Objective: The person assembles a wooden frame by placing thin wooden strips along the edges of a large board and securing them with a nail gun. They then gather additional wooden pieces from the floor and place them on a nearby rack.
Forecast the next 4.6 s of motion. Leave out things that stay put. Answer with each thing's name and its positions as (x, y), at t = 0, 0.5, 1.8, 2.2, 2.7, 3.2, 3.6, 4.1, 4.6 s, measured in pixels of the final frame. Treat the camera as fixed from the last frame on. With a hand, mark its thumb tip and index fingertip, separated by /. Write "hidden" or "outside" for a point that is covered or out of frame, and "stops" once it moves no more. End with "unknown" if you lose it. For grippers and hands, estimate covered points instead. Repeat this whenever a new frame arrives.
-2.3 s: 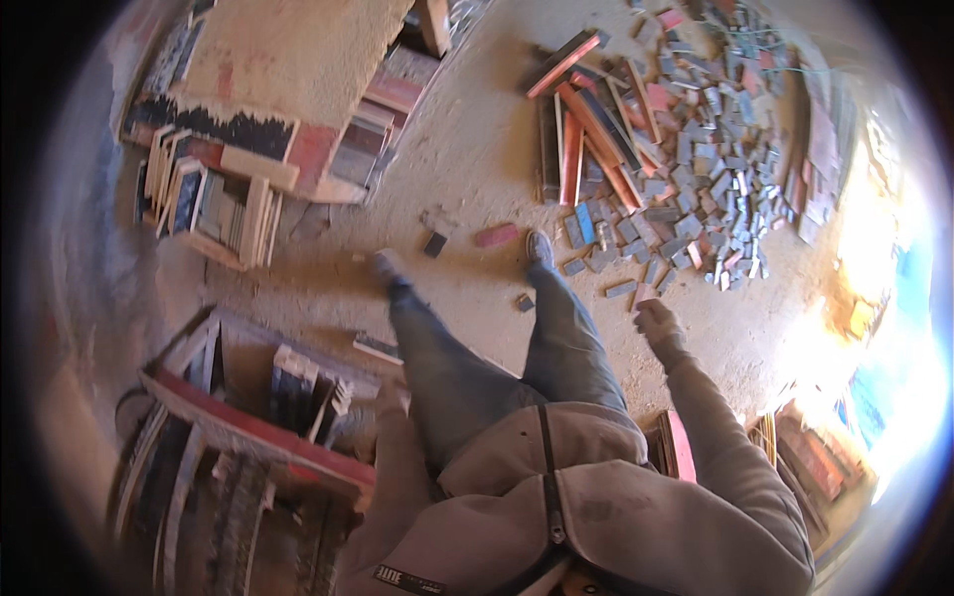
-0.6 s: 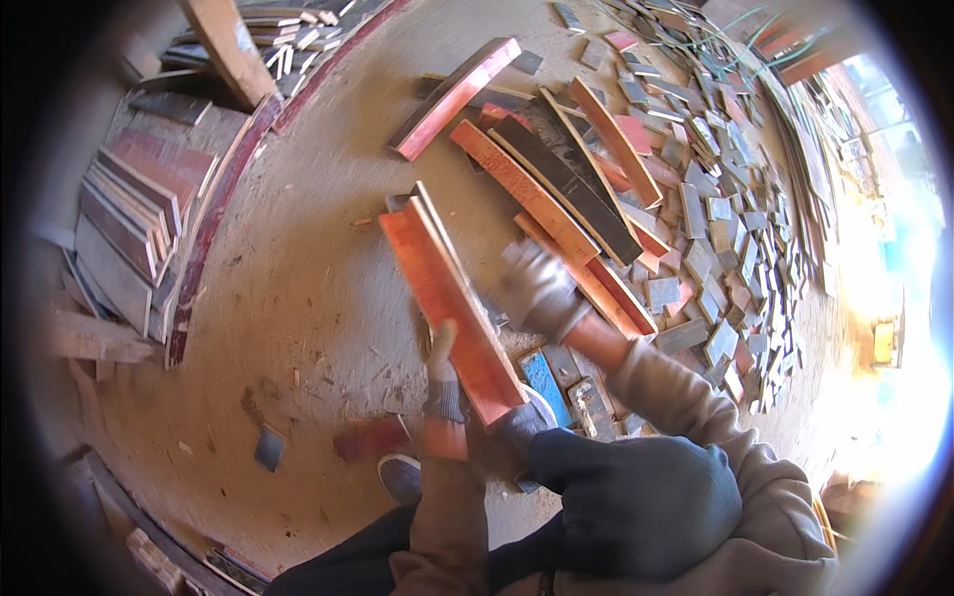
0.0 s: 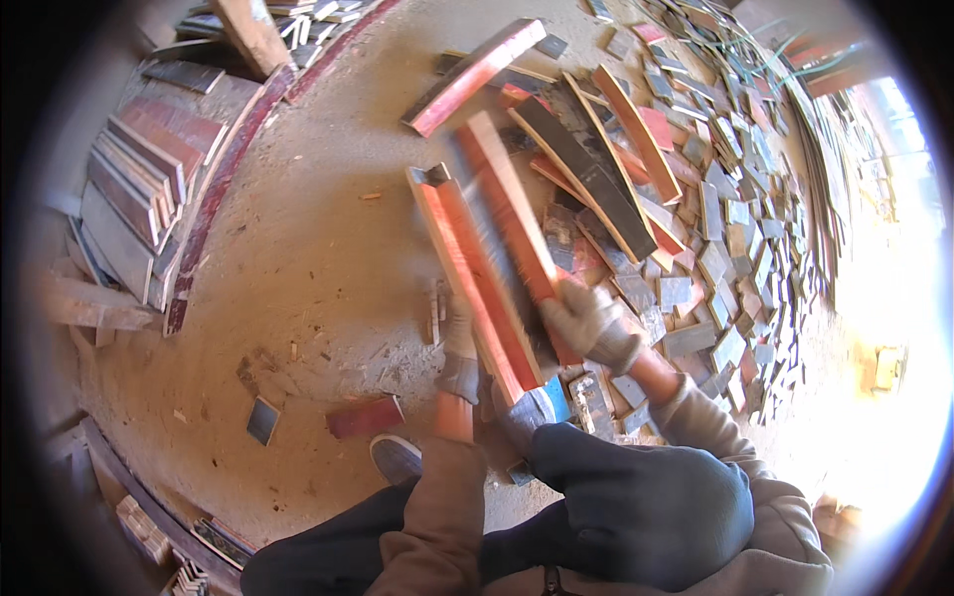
red and black L-shaped wooden piece: (471, 286) (455, 295) (215, 528) (230, 551) hidden hidden hidden hidden hidden
orange-red L-shaped wooden piece: (514, 223) (484, 288) hidden hidden hidden hidden hidden hidden hidden
orange L-shaped wooden piece: (578, 293) (556, 306) hidden hidden hidden hidden hidden hidden hidden
black L-shaped wooden piece: hidden hidden hidden hidden (508, 174) (505, 210) (478, 272) (478, 288) (441, 289)
black L-shaped wooden piece: (584, 176) (584, 176) (584, 176) (584, 176) (584, 176) (584, 176) (589, 146) (508, 269) (459, 271)
orange-red L-shaped wooden piece: (563, 179) (563, 179) (563, 179) (563, 179) (563, 179) (563, 179) (563, 179) (581, 184) (490, 260)
left hand: (455, 298)/(464, 279) (462, 300)/(476, 289) (270, 486)/(246, 487) (271, 538)/(241, 543) (249, 538)/(236, 540) (404, 265)/(396, 248) (464, 245)/(486, 253) (464, 266)/(482, 260) (429, 271)/(460, 252)
right hand: (549, 302)/(555, 310) (565, 316)/(587, 292) (394, 365)/(393, 351) (419, 355)/(413, 342) (514, 257)/(520, 223) (508, 257)/(534, 218) (584, 199)/(615, 166) (612, 203)/(602, 175) (504, 261)/(496, 231)

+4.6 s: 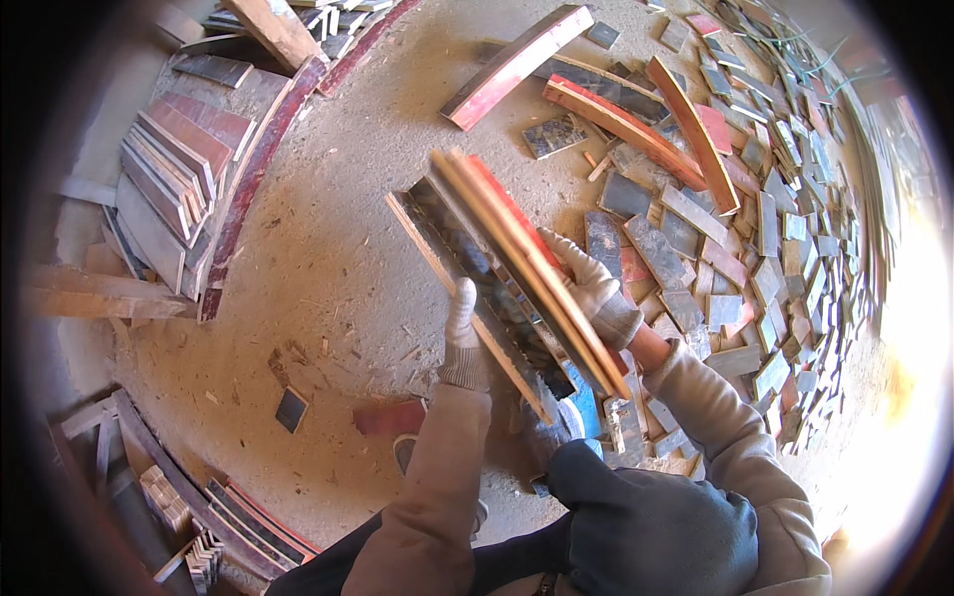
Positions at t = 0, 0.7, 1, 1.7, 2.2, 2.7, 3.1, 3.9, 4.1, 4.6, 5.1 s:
black L-shaped wooden piece: (474, 298) (505, 317) (501, 323) (454, 317) (382, 349) (268, 456) (238, 562) hidden hidden hidden hidden
orange-red L-shaped wooden piece: (529, 268) (524, 305) (517, 314) (472, 301) hidden hidden hidden hidden hidden hidden hidden
orange-brown wooden piece: (693, 131) (693, 131) (690, 123) (585, 137) (392, 255) hidden hidden hidden hidden hidden hidden
red L-shaped wooden piece: (623, 128) (623, 128) (623, 128) (560, 153) (310, 352) hidden hidden hidden hidden hidden hidden
glossy red and black L-shaped wooden piece: (516, 63) (516, 63) (516, 63) (516, 63) (516, 63) (516, 63) (516, 63) (516, 63) (516, 63) (519, 53) (543, 97)
left hand: (462, 279)/(498, 257) (456, 306)/(499, 272) (453, 309)/(499, 272) (420, 306)/(468, 282) (402, 359)/(388, 313) (285, 461)/(276, 429) (243, 560)/(236, 551) (237, 503)/(218, 500) (239, 479)/(215, 473) (367, 450)/(343, 427) (380, 454)/(358, 423)
right hand: (544, 271)/(538, 237) (537, 309)/(517, 279) (692, 146)/(724, 130) (619, 192)/(637, 181) (453, 354)/(456, 308) (354, 411)/(351, 400) (465, 377)/(461, 366) (490, 233)/(505, 200) (567, 98)/(561, 56) (548, 81)/(552, 52) (527, 116)/(553, 87)

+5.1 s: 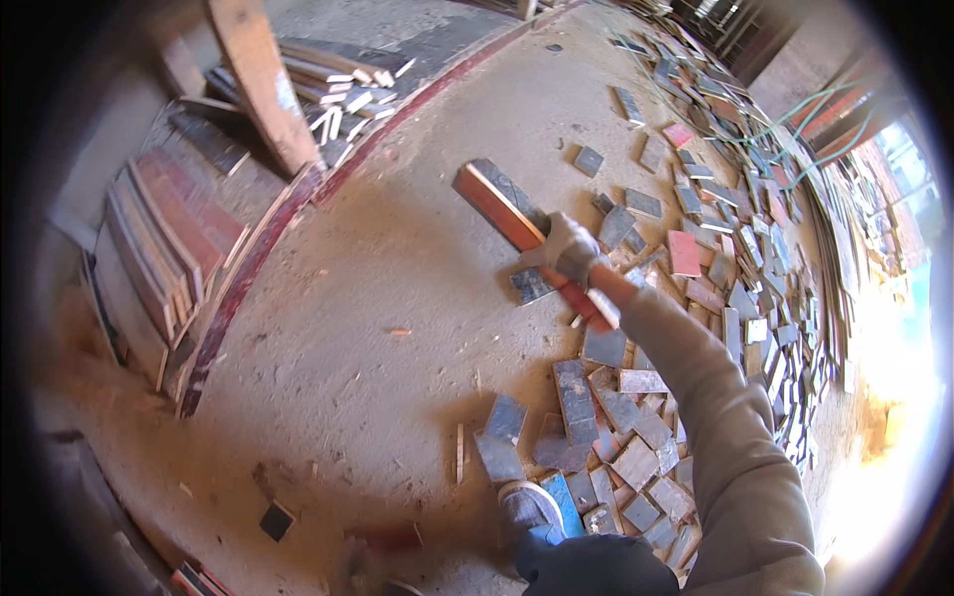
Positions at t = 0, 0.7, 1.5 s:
glossy red and black L-shaped wooden piece: (534, 238) (222, 574) outside
left hand: (373, 568)/(347, 539) outside outside
right hand: (519, 261)/(543, 226) (325, 495)/(315, 471) (388, 467)/(385, 451)

